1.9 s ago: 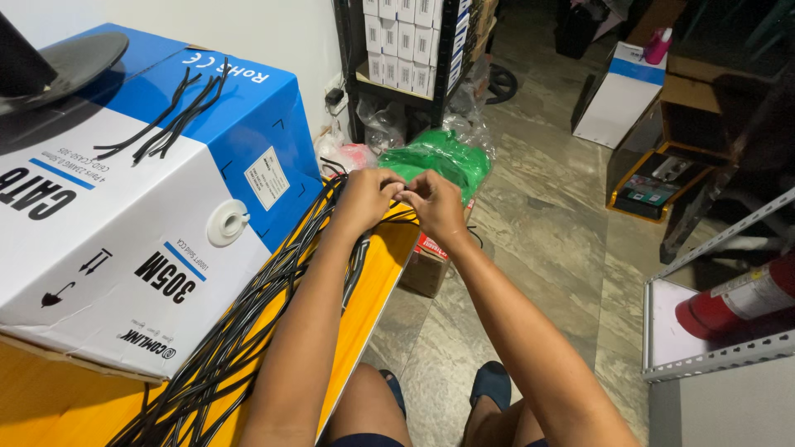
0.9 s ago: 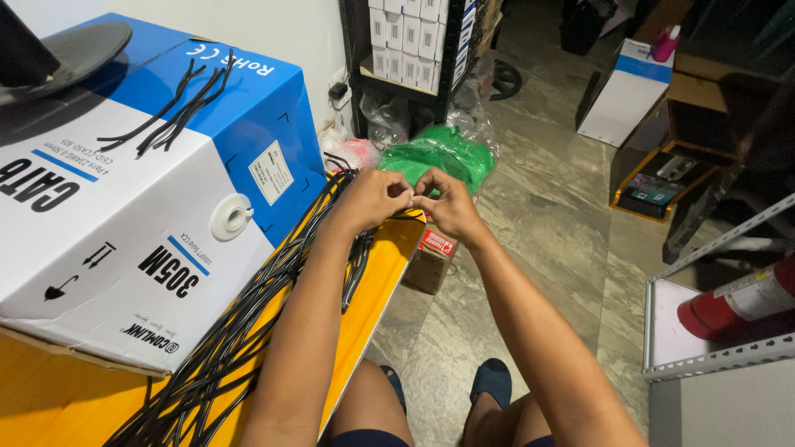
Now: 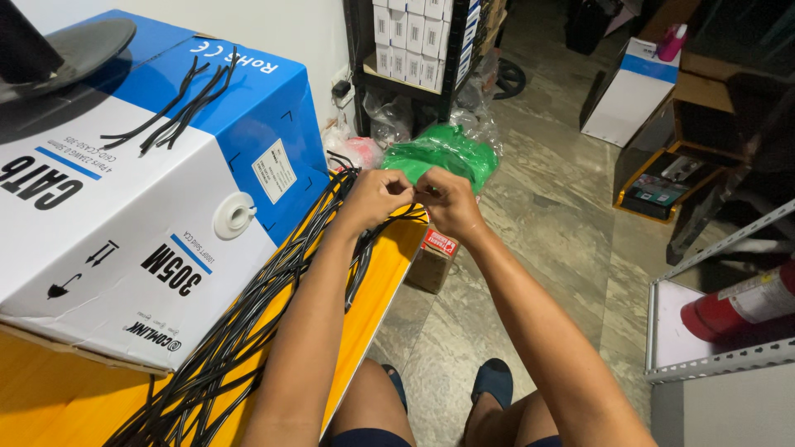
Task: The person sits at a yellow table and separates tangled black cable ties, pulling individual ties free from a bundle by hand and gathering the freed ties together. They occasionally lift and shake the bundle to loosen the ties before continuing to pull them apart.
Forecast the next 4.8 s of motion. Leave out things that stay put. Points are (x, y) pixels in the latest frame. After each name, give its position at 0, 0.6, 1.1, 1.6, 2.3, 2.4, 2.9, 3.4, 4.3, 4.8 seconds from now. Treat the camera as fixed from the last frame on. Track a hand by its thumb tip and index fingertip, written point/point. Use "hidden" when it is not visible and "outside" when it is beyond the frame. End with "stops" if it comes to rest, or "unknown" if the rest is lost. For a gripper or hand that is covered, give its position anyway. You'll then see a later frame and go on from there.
left hand: (413, 193)/(409, 195) (410, 187)/(410, 186) (413, 194)/(413, 194) (411, 196)/(411, 197) (405, 186)/(408, 186) (406, 184)/(408, 185) (407, 177)/(410, 180) (409, 174)/(411, 180) (408, 174)/(411, 182) (397, 172)/(398, 179)

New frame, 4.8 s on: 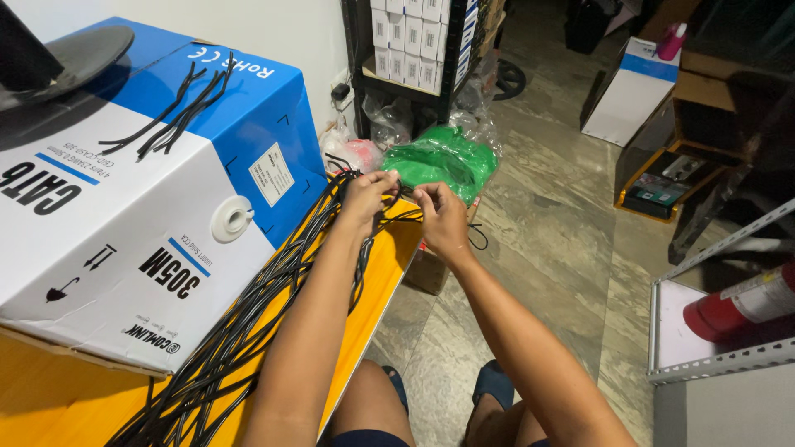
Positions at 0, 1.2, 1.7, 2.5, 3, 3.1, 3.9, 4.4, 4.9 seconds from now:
black cable: hidden hidden hidden hidden hidden (350, 179) (413, 183) (422, 177) (423, 180)
left hand: (395, 174)/(397, 181) (406, 183)/(409, 190) (414, 195)/(411, 195) (411, 216)/(411, 206) (370, 198)/(354, 190) (367, 194)/(357, 189) (400, 194)/(393, 185) (415, 181)/(417, 173) (418, 184)/(418, 179)
right hand: (419, 192)/(421, 192) (420, 195)/(422, 194) (426, 190)/(425, 189) (426, 193)/(428, 193) (420, 199)/(418, 200) (425, 198)/(423, 201) (444, 167)/(441, 160) (434, 171)/(440, 166) (426, 183)/(437, 179)

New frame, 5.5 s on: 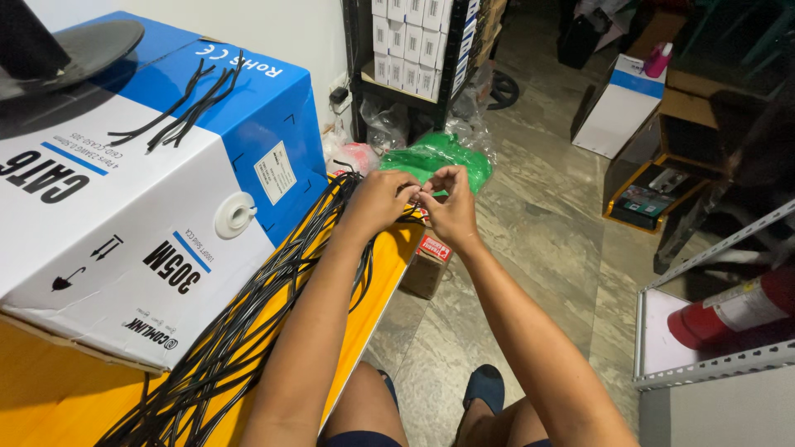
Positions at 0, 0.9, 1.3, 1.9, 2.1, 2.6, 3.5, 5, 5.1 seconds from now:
black cable: (420, 190) (404, 196) (391, 205) (389, 213) (389, 213) (389, 215) (386, 216) (394, 187) (397, 185)
left hand: (416, 190)/(416, 185) (396, 183)/(398, 185) (391, 198)/(391, 201) (386, 209)/(389, 212) (386, 212)/(388, 215) (385, 214)/(385, 216) (381, 215)/(384, 217) (389, 178)/(390, 177) (390, 176)/(391, 176)
right hand: (418, 192)/(439, 175) (417, 178)/(413, 178) (391, 202)/(397, 196) (386, 213)/(395, 198) (384, 213)/(395, 197) (385, 213)/(395, 198) (380, 219)/(389, 194) (401, 190)/(401, 191) (405, 188)/(406, 188)

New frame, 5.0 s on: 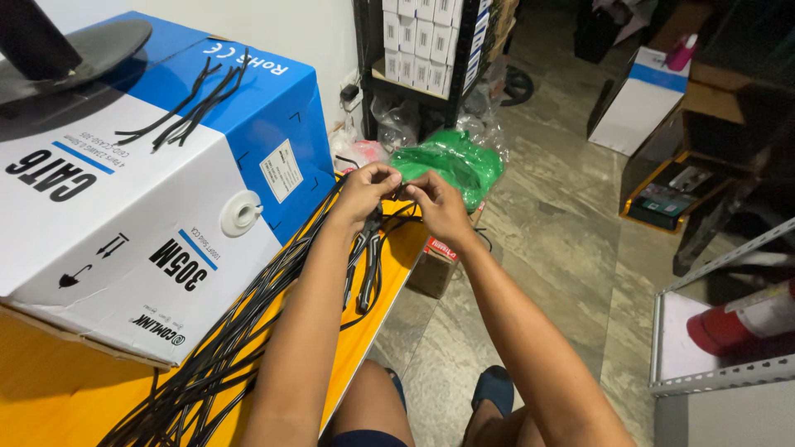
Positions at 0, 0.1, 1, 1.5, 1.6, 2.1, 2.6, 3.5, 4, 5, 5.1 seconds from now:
black cable: (402, 185) (406, 183) (417, 180) (418, 198) (416, 199) hidden hidden hidden hidden hidden hidden
black cable: hidden hidden hidden (352, 162) (356, 167) (370, 166) (430, 184) (435, 184) (430, 183) (433, 178) (434, 177)
left hand: (398, 177)/(398, 176) (399, 174)/(399, 174) (417, 195)/(414, 189) (370, 176)/(369, 170) (362, 188)/(360, 181) (376, 183)/(369, 165) (411, 211)/(418, 202) (423, 194)/(426, 193) (413, 188)/(416, 194) (432, 178)/(433, 171) (431, 179)/(432, 173)
right hand: (409, 188)/(409, 189) (414, 186)/(414, 187) (424, 184)/(426, 169) (435, 181)/(437, 181) (437, 190)/(437, 187) (444, 177)/(444, 175) (448, 159)/(449, 150) (450, 164)/(450, 178) (449, 173)/(453, 167) (433, 180)/(444, 179) (431, 184)/(444, 179)

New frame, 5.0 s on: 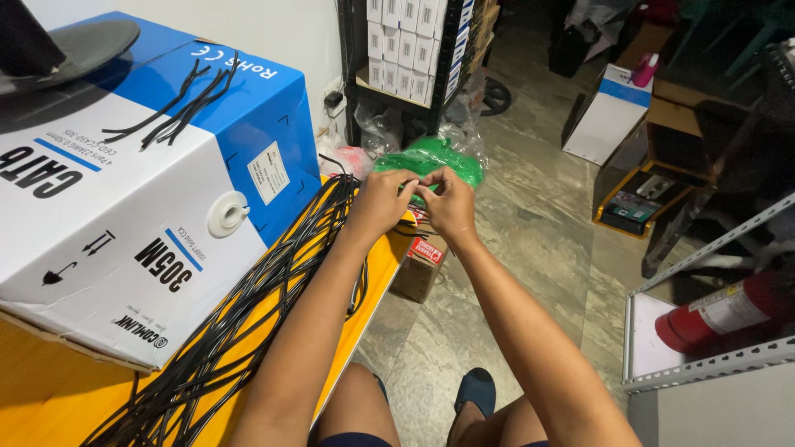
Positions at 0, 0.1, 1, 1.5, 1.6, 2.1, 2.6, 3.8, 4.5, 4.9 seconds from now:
black cable: (417, 183) (418, 181) (415, 188) (415, 194) (414, 193) (415, 194) (415, 193) (406, 187) (402, 186) (413, 185)
left hand: (416, 182)/(417, 175) (415, 183)/(416, 177) (413, 187)/(413, 186) (414, 192)/(412, 187) (412, 192)/(411, 188) (413, 194)/(409, 192) (412, 191)/(408, 190) (405, 177)/(407, 182) (390, 171)/(393, 179) (408, 191)/(405, 183)

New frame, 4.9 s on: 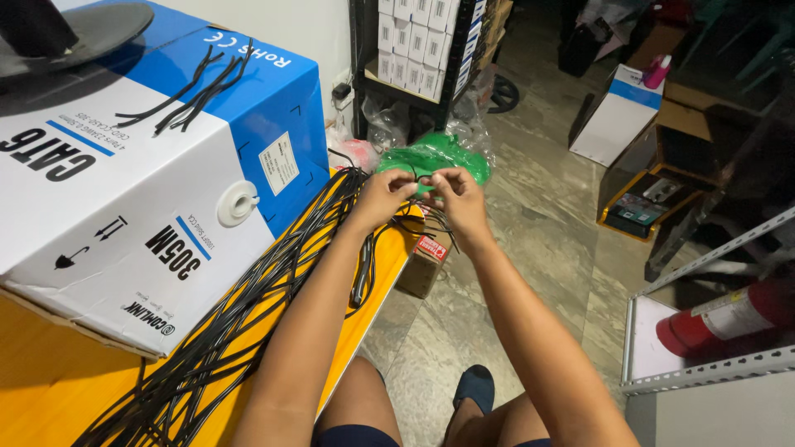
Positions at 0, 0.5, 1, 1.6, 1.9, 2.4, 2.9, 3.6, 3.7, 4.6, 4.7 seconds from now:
black cable: (420, 180) (414, 215) (429, 181) (407, 166) (411, 180) (415, 183) (419, 176) (401, 171) (396, 170) (404, 183) (400, 181)
left hand: (415, 187)/(412, 178) (415, 223)/(418, 210) (426, 190)/(423, 184) (410, 171)/(409, 168) (409, 188)/(406, 178) (412, 189)/(409, 184) (415, 181)/(420, 185) (406, 169)/(405, 175) (403, 165)/(400, 172) (414, 192)/(415, 186) (411, 187)/(413, 184)
right hand: (438, 178)/(437, 176) (427, 239)/(435, 222) (438, 187)/(438, 180) (428, 188)/(425, 181) (412, 222)/(418, 214) (423, 192)/(421, 189) (425, 182)/(428, 176) (420, 188)/(425, 180) (422, 188)/(435, 175) (425, 193)/(423, 190) (421, 194)/(419, 191)

